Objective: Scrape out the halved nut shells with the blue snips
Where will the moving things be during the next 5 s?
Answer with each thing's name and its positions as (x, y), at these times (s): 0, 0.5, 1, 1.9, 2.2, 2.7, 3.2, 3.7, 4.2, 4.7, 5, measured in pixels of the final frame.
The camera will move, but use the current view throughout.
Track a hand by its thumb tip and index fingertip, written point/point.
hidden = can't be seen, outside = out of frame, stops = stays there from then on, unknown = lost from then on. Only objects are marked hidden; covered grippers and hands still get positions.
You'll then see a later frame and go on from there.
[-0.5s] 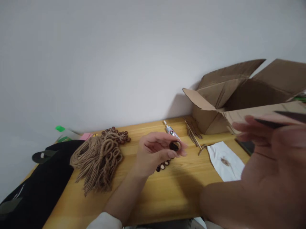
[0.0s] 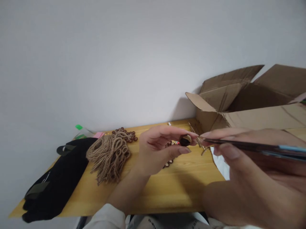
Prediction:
blue thread snips: (268, 149) hidden hidden hidden outside outside outside (282, 193) (284, 192) outside (296, 190)
halved brown nut shell: (185, 140) (182, 206) hidden outside (212, 121) hidden hidden hidden hidden hidden hidden

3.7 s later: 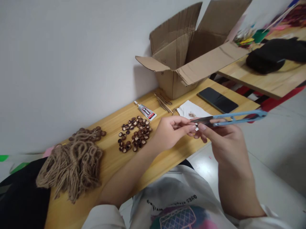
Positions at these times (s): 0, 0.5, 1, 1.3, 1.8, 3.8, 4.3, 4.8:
blue thread snips: (227, 119) (228, 118) (243, 114) (234, 113) (229, 111) (281, 138) (281, 142) hidden
left hand: (206, 129)/(196, 128) (203, 120)/(195, 124) (199, 111)/(197, 115) (198, 108)/(194, 108) (205, 113)/(204, 113) (206, 135)/(192, 115) (211, 135)/(196, 115) (199, 117)/(204, 110)
right hand: (197, 123)/(202, 124) (202, 118)/(203, 122) (216, 112)/(216, 117) (212, 110)/(209, 112) (208, 109)/(206, 109) (250, 131)/(255, 131) (251, 136)/(255, 138) unknown

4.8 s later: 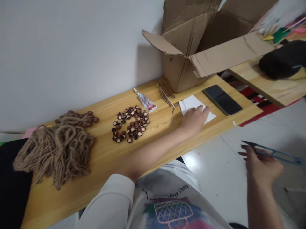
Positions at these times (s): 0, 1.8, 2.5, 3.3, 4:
blue thread snips: hidden hidden (190, 123) (188, 123) (186, 120)
left hand: (201, 114)/(208, 108) (156, 131)/(156, 120) (147, 128)/(145, 124) (147, 126)/(147, 127) (162, 140)/(161, 137)

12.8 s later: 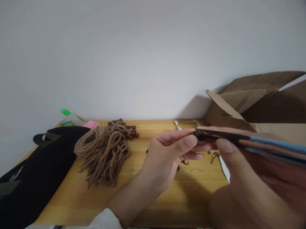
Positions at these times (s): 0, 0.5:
halved brown nut shell: (198, 135) (201, 141)
left hand: (202, 133)/(199, 131) (209, 139)/(196, 137)

